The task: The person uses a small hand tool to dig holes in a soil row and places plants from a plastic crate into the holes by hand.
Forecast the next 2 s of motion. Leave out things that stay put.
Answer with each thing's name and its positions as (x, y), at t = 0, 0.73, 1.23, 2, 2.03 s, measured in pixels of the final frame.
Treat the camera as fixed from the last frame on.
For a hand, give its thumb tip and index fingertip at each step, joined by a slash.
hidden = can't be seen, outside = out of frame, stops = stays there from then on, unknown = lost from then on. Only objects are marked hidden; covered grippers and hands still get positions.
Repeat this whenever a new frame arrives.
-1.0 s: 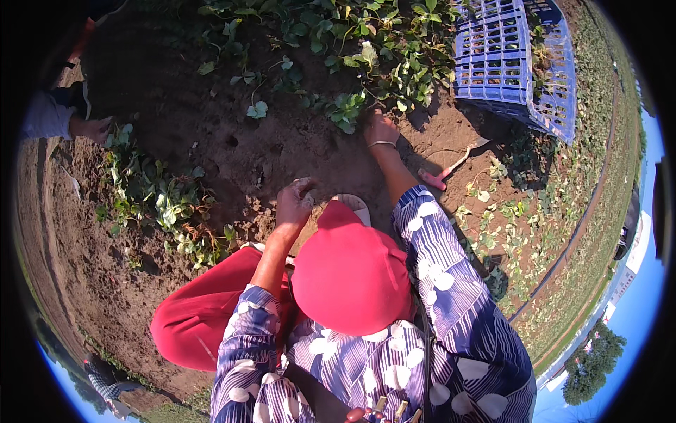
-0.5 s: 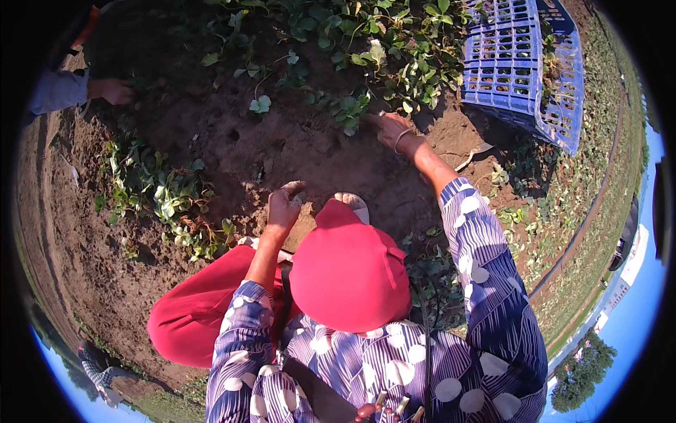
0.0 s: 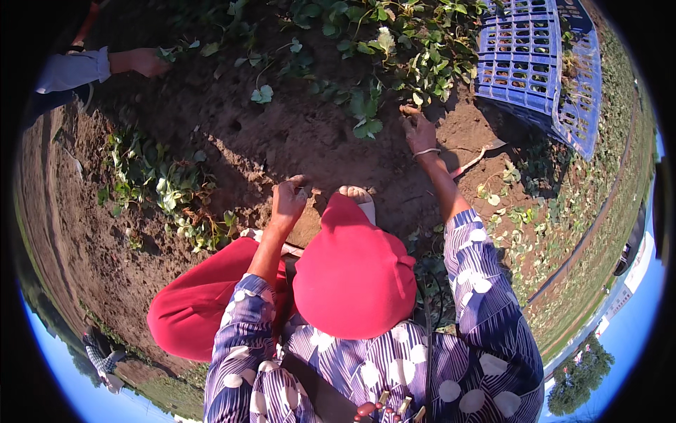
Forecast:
leafy strawberry seedling: (367, 112) (409, 115) (383, 103) (387, 126) (387, 124)
left hand: (307, 188)/(309, 178) (306, 198)/(307, 185) (314, 197)/(316, 188) (308, 206)/(312, 194) (307, 207)/(312, 195)
right hand: (398, 126)/(397, 108) (372, 125)/(376, 119) (392, 111)/(394, 98) (386, 119)/(389, 111) (387, 119)/(389, 112)

